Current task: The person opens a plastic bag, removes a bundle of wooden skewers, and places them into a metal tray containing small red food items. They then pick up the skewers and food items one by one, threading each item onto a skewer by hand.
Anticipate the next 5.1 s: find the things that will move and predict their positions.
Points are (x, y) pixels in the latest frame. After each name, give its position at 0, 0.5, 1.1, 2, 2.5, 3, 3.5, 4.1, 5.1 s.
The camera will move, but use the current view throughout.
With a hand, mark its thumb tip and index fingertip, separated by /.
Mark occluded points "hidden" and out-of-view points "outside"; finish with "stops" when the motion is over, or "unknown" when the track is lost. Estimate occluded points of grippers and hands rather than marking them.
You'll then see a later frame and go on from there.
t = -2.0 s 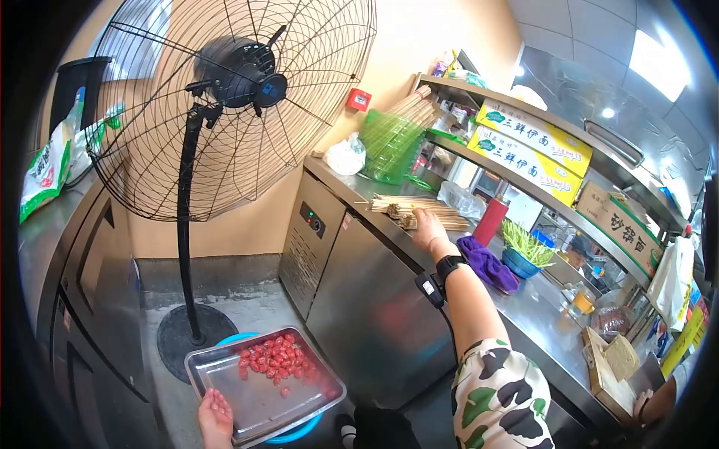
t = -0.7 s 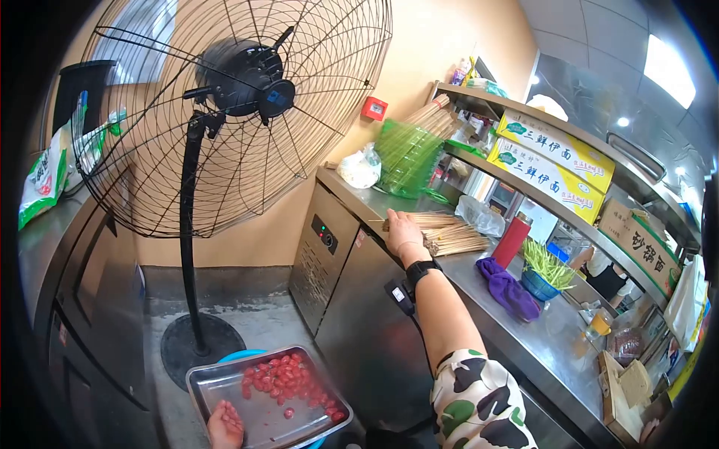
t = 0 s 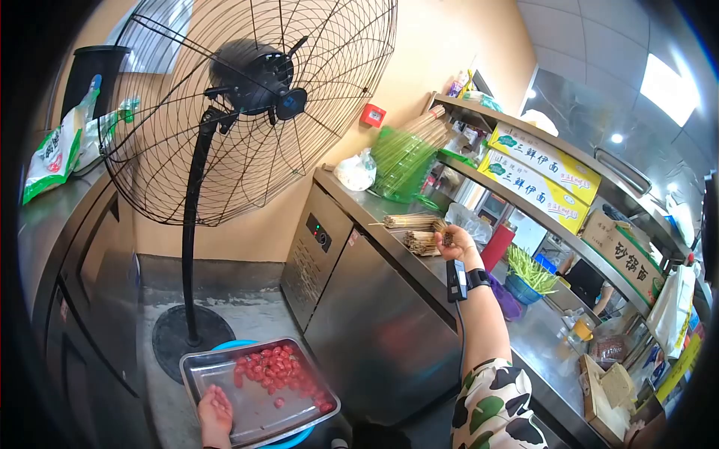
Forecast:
thick banded bundle of wooden skewers: (446, 237) (459, 213) (514, 198) (464, 258) stops
slim banded bundle of wooden skewers: (411, 221) (411, 221) (411, 221) (411, 216) (430, 201) (464, 226) (380, 326) (286, 434) (297, 427)
left hand: (211, 390)/(211, 386) (206, 389)/(206, 386) (214, 387)/(214, 386) (216, 387)/(218, 388) (212, 388)/(213, 386) (215, 392)/(215, 387) (216, 388)/(217, 384) (236, 387)/(245, 387) (252, 390)/(256, 391)
right hand: (447, 224)/(443, 227) (458, 240)/(442, 229) (478, 221)/(487, 221) (390, 222)/(389, 218) (435, 195)/(443, 192) (477, 221)/(467, 220) (368, 325)/(366, 327) outside (318, 379)/(322, 377)

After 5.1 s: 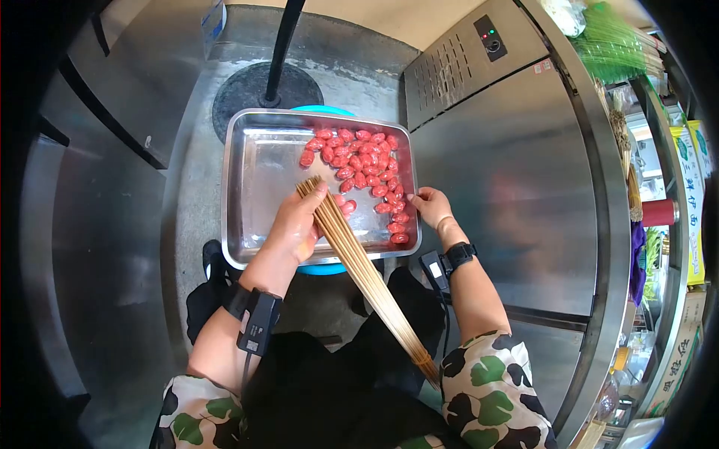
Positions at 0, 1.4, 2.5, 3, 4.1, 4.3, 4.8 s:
slim banded bundle of wooden skewers: (365, 275) (314, 261) (306, 256) (298, 246) (380, 325) (383, 292) (381, 269)
rectangular metal tray: (321, 187) (308, 180) (308, 180) (308, 180) (345, 193) (324, 190) (324, 190)
left hand: (322, 183)/(327, 187) (267, 165)/(278, 169) (247, 163)/(260, 165) (233, 157)/(252, 165) (344, 193)/(353, 188) (355, 198)/(357, 187) (364, 198)/(358, 200)
right hand: (409, 199)/(414, 198) (309, 170)/(318, 147) (324, 184)/(317, 171) (313, 177)/(300, 141) (425, 277)/(423, 250) (346, 233)/(348, 187) (355, 223)/(345, 217)

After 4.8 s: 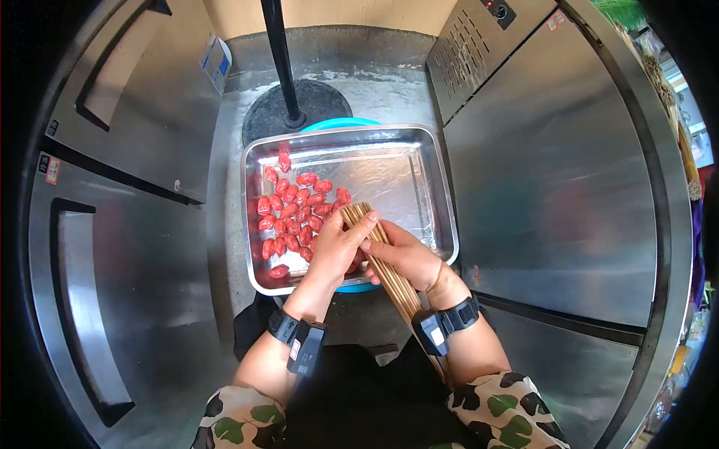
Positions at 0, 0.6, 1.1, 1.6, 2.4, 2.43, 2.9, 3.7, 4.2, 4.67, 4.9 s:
slim banded bundle of wooden skewers: (399, 290) (411, 286) (408, 286) (411, 294) (410, 290) (410, 291) (415, 289) (424, 276) (419, 288) (409, 296) (408, 298)
left hand: (372, 215)/(370, 217) (362, 204)/(362, 205) (355, 208)/(355, 202) (357, 213)/(360, 203) (354, 208)/(357, 203) (354, 208)/(357, 203) (362, 212)/(363, 201) (354, 230)/(359, 214) (360, 222)/(360, 221) (368, 219)/(372, 227) (367, 215)/(373, 222)
right hand: (364, 244)/(358, 237) (378, 237)/(372, 230) (374, 233)/(368, 219) (374, 242)/(372, 226) (375, 244)/(371, 229) (376, 244)/(372, 229) (377, 241)/(378, 226) (389, 232)/(392, 223) (380, 246)/(379, 232) (387, 230)/(398, 208) (372, 237)/(376, 232)

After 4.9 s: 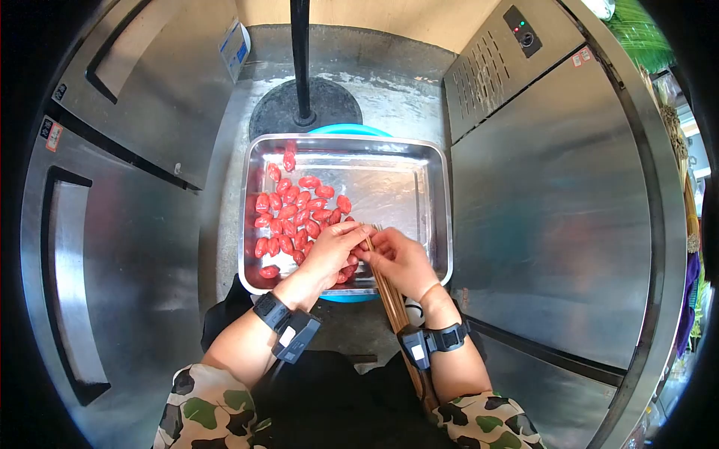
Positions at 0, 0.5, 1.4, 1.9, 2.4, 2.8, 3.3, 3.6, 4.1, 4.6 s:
slim banded bundle of wooden skewers: (398, 317) (395, 312) (400, 315) (395, 314) (371, 257) (375, 250) (386, 250) hidden hidden hidden
small red sausage: (359, 245) (348, 216) (351, 215) (351, 211) (347, 214) (355, 226) (362, 226) (376, 230) (386, 238) (380, 232)
left hand: (367, 228)/(372, 236) (342, 205)/(357, 205) (346, 199)/(367, 213) (343, 199)/(364, 209) (339, 200)/(350, 204) (344, 211)/(353, 213) (353, 209)/(362, 217) (364, 219)/(374, 226) (376, 225)/(391, 233) (369, 219)/(382, 227)
right hand: (370, 252)/(374, 247) (378, 246)/(367, 256) (361, 255)/(353, 265) (363, 252)/(349, 253) (346, 251)/(338, 253) (351, 247)/(347, 258) (355, 248)/(348, 259) (355, 240)/(354, 244) (367, 250)/(355, 255) (376, 252)/(374, 259)

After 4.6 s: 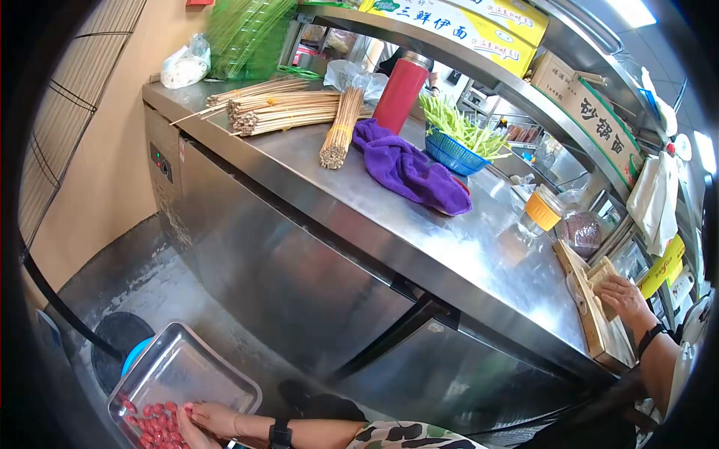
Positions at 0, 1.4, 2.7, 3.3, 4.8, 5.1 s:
slim banded bundle of wooden skewers: hidden (243, 445) (242, 428) (230, 428) (245, 445) (245, 446)
left hand: (177, 407)/(187, 404) (188, 407)/(192, 397) (213, 438)/(207, 433) (163, 414)/(172, 409) (165, 408)/(177, 405) (170, 412)/(179, 408)
right hand: (195, 422)/(202, 425) (188, 409)/(188, 417) (203, 413)/(206, 417) (199, 418)/(202, 422) (189, 423)/(192, 431) (188, 422)/(192, 432)

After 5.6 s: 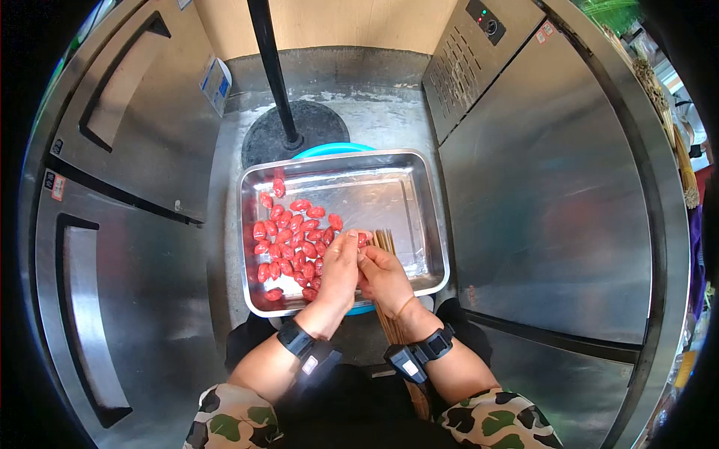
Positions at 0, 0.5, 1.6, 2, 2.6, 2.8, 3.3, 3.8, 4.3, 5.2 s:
slim banded bundle of wooden skewers: (393, 323) (393, 320) (393, 311) (394, 312) (392, 318) (392, 316) (386, 293) (381, 288) (373, 257) (380, 279)
small red sausage: (361, 239) (364, 240) (355, 237) (360, 237) (341, 244) (341, 244) hidden hidden hidden hidden
small red sausage: hidden hidden hidden hidden (335, 286) (335, 269) (334, 270) (333, 271) (339, 240) (338, 222)
left hand: (351, 230)/(366, 236) (355, 237)/(367, 241) (348, 228)/(360, 224) (370, 238)/(369, 225) (338, 296)/(337, 286) (337, 288)/(339, 282) (339, 298)/(338, 291) (339, 272)/(337, 269) (333, 220)/(341, 219) (327, 213)/(343, 210)
right hand: (358, 257)/(350, 266) (360, 253)/(350, 256) (379, 255)/(384, 255) (386, 245)/(385, 246) (370, 250)/(361, 256) (374, 243)/(361, 248) (366, 251)/(355, 249) (358, 251)/(351, 261) (350, 248)/(345, 252) (352, 260)/(346, 263)

